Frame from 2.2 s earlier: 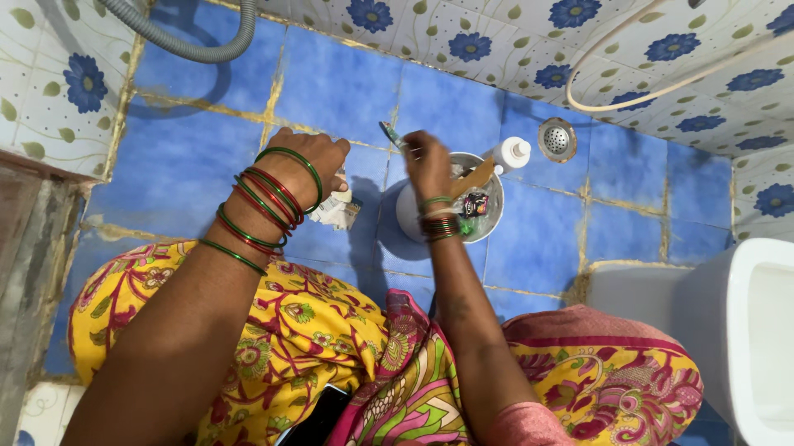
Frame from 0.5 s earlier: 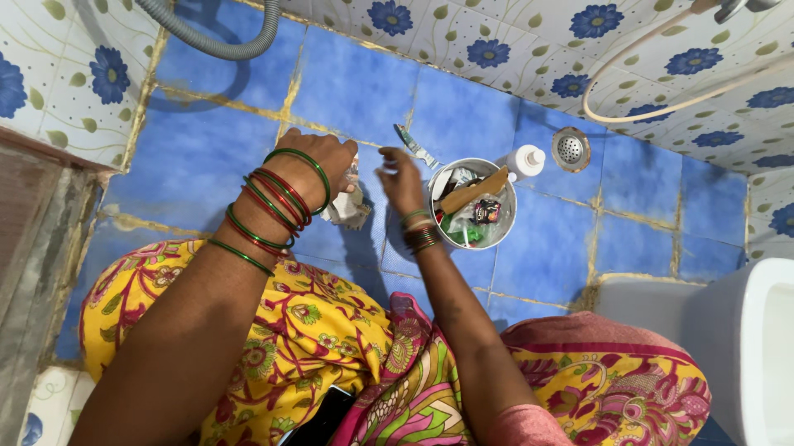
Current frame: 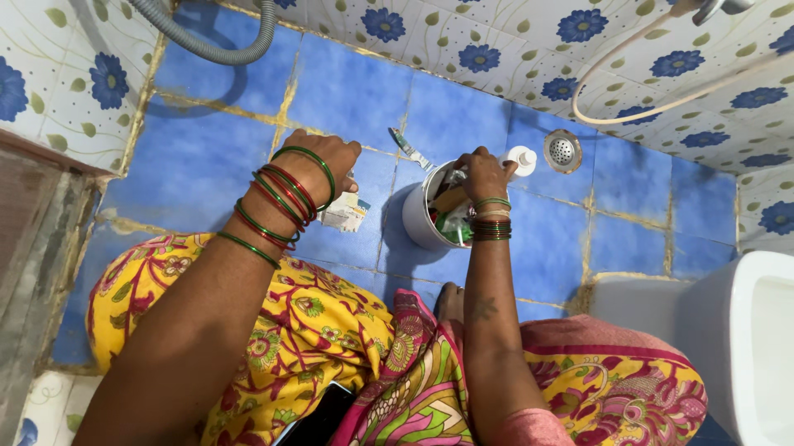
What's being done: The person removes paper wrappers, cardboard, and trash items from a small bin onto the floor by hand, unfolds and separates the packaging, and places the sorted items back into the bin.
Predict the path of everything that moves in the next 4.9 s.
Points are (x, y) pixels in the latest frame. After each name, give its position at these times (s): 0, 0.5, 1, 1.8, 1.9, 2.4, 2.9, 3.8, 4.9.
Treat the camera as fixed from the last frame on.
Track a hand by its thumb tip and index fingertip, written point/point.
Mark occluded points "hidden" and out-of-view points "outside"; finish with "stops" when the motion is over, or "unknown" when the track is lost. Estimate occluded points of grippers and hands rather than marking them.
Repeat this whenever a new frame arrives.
white paper piece: hidden hidden (414, 149) (324, 256) (324, 256) (324, 256) (319, 254) (338, 261) (314, 201)
white and teal printed wrapper scrap: hidden hidden hidden hidden hidden hidden hidden (446, 158) (360, 212)
left hand: (353, 189)/(344, 163) (351, 187)/(341, 163) (349, 189)/(339, 163) (339, 181)/(337, 158) (336, 179)/(337, 158) (350, 248)/(353, 234) (323, 305)/(322, 293) (321, 284)/(336, 263) (333, 231)/(333, 220)
right hand: (466, 175)/(456, 169) (466, 174)/(464, 178) (439, 141)/(435, 135) (363, 184)/(357, 173) (382, 160)/(375, 152) (462, 170)/(469, 166) (444, 182)/(448, 188) (457, 152)/(459, 147) (394, 183)/(408, 161)

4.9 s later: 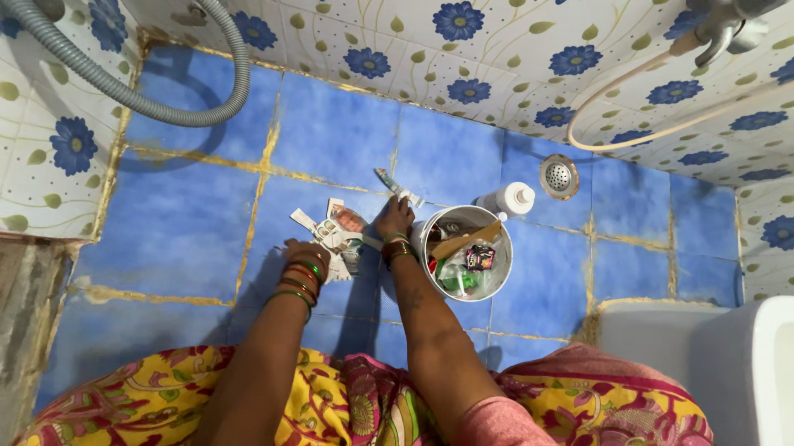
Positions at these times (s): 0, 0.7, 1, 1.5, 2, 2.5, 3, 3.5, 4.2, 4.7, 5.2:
teal and white paper strip: (397, 188) (369, 245) stops
torn brown and white cardboard: (465, 240) (465, 240) (465, 240) (469, 248) (494, 225) (471, 182) (369, 169) (374, 190) stops
white paper piece: (295, 248) (287, 231) hidden hidden hidden hidden hidden hidden hidden hidden hidden
left hand: (318, 273)/(318, 259) (339, 251)/(342, 241) (360, 248)/(364, 233) (328, 258)/(327, 235) (327, 258)/(326, 232) (328, 261)/(331, 236) (316, 260)/(322, 240) (326, 260)/(337, 244) (352, 260)/(343, 239) (349, 263)/(342, 241) (333, 257)/(329, 240)
right hand: (381, 213)/(394, 189) (369, 218)/(362, 201) (452, 204)/(445, 197) (488, 235)/(494, 226) (528, 213)/(526, 205) (518, 187)/(518, 174) (392, 197)/(387, 182) (484, 180)/(484, 177) (507, 240)/(514, 236) (502, 229)/(500, 227) (467, 227)/(464, 204)

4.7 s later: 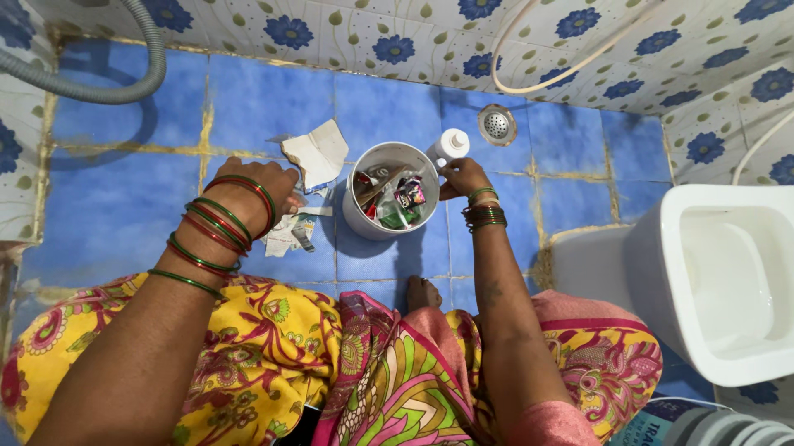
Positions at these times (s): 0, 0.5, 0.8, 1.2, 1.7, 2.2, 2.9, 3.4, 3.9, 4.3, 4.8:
small white plastic bin: (391, 191) (391, 191) (391, 191) (391, 191) (391, 191) (391, 191) (391, 191) (391, 191) (382, 171) (395, 99) (371, 110)
clear plastic wrapper with dark label: (408, 191) (408, 191) (408, 191) (393, 188) (419, 171) (461, 216) (433, 220) (436, 222) (419, 216) stops
left hand: (291, 206)/(282, 188) (275, 203)/(270, 190) (278, 203)/(273, 188) (283, 202)/(275, 185) (280, 195)/(277, 180) (298, 203)/(286, 189) (284, 215)/(282, 193) (288, 212)/(283, 191) (289, 204)/(280, 187) (279, 203)/(280, 185) (280, 215)/(279, 172)
right hand: (444, 173)/(443, 173) (411, 176)/(404, 155) (405, 180)/(403, 163) (408, 199)/(411, 182) (438, 179)/(442, 169) (468, 223)/(474, 224) (438, 226)/(453, 218) (445, 193)/(441, 202) (423, 180)/(419, 186) (413, 134)/(405, 134) (402, 123)/(417, 120)

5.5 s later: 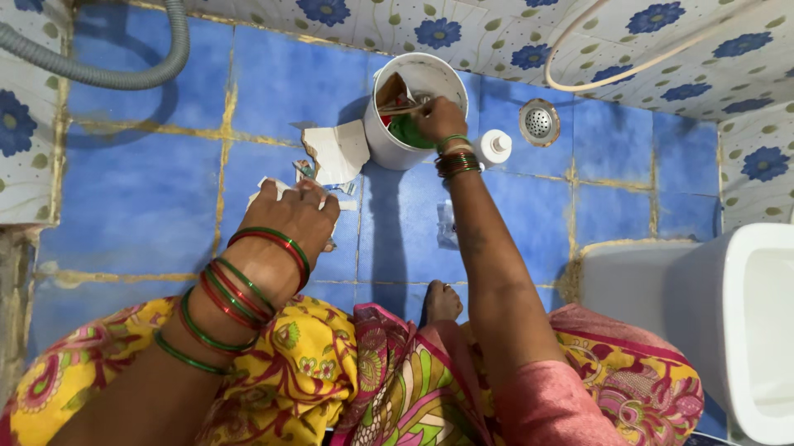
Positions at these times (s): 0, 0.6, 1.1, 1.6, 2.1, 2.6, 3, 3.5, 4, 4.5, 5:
clear plastic wrapper with dark label: (447, 224) (447, 224) (447, 224) (447, 224) (447, 224) (447, 224) (447, 224) (447, 224) (447, 224) (441, 205) (433, 205)
crumpled green plastic bag: (411, 130) (408, 129) (427, 119) (454, 167) (414, 248) (392, 227) (393, 215) (394, 203) stops
left hand: (323, 245)/(323, 197) (322, 246)/(324, 206) (330, 241)/(331, 212) (336, 235)/(328, 208) (323, 239)/(313, 216) (337, 238)/(331, 212) (334, 240)/(325, 215) (334, 240)/(326, 213) (320, 240)/(318, 212) (326, 237)/(321, 213) (317, 235)/(315, 212)
right hand: (415, 113)/(421, 112) (420, 126)/(418, 121) (452, 102)/(456, 92) (494, 119)/(501, 111) (426, 204)/(427, 200) (389, 251)/(390, 244) (405, 222)/(402, 216) (419, 197)/(421, 194) (496, 238)/(494, 236) (455, 223)/(452, 214) (479, 209)/(475, 203)

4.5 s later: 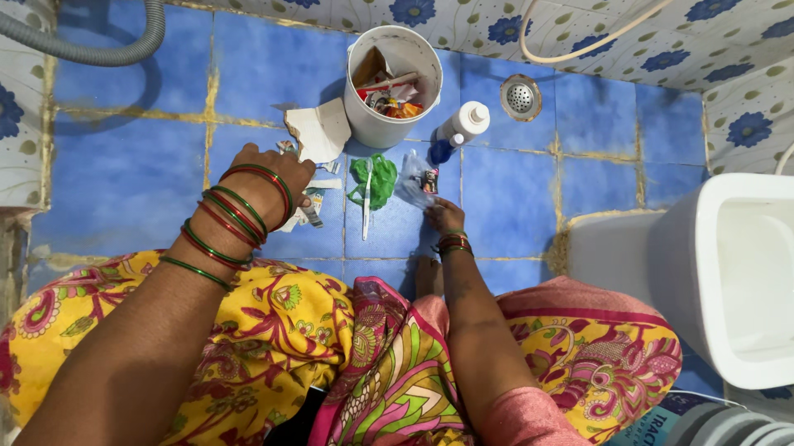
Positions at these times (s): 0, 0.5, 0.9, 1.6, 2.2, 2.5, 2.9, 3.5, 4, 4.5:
small white plastic bin: (392, 84) (392, 84) (394, 89) (356, 54) (204, 184) (204, 163) (219, 179) (255, 194) (257, 192) (231, 193)
left hand: (303, 203)/(297, 181) (294, 202)/(292, 181) (295, 189)/(293, 177) (240, 139)/(228, 120) (205, 157)/(139, 96) (161, 156)/(129, 118) (205, 152)/(192, 110) (228, 191)/(219, 158) (230, 198)/(213, 158) (200, 184)/(186, 155)
right hand: (437, 203)/(435, 195) (459, 185)/(454, 180) (412, 119)/(419, 124) (406, 96)/(401, 85) (269, 164)/(261, 158) (276, 153)/(262, 140) (288, 154)/(285, 146) (256, 204)/(246, 186) (250, 192)/(258, 186) (329, 98)/(331, 83)

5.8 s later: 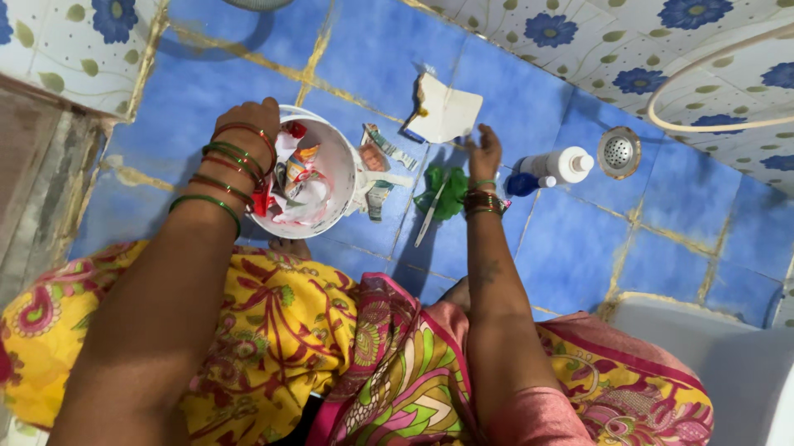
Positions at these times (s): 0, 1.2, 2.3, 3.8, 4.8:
small white plastic bin: (295, 171) (292, 166) (280, 144) (282, 142) (293, 132)
red McCain fries bag: (292, 176) (291, 182) (331, 168) (332, 151) (347, 157)
left hand: (265, 143)/(264, 116) (296, 143)/(291, 117) (301, 125)/(283, 91) (289, 120)/(296, 73) (333, 150)/(310, 147)
right hand: (468, 138)/(479, 123) (326, 188)/(325, 180) (401, 161)/(403, 156) (402, 139)/(404, 137) (419, 143)/(413, 132)

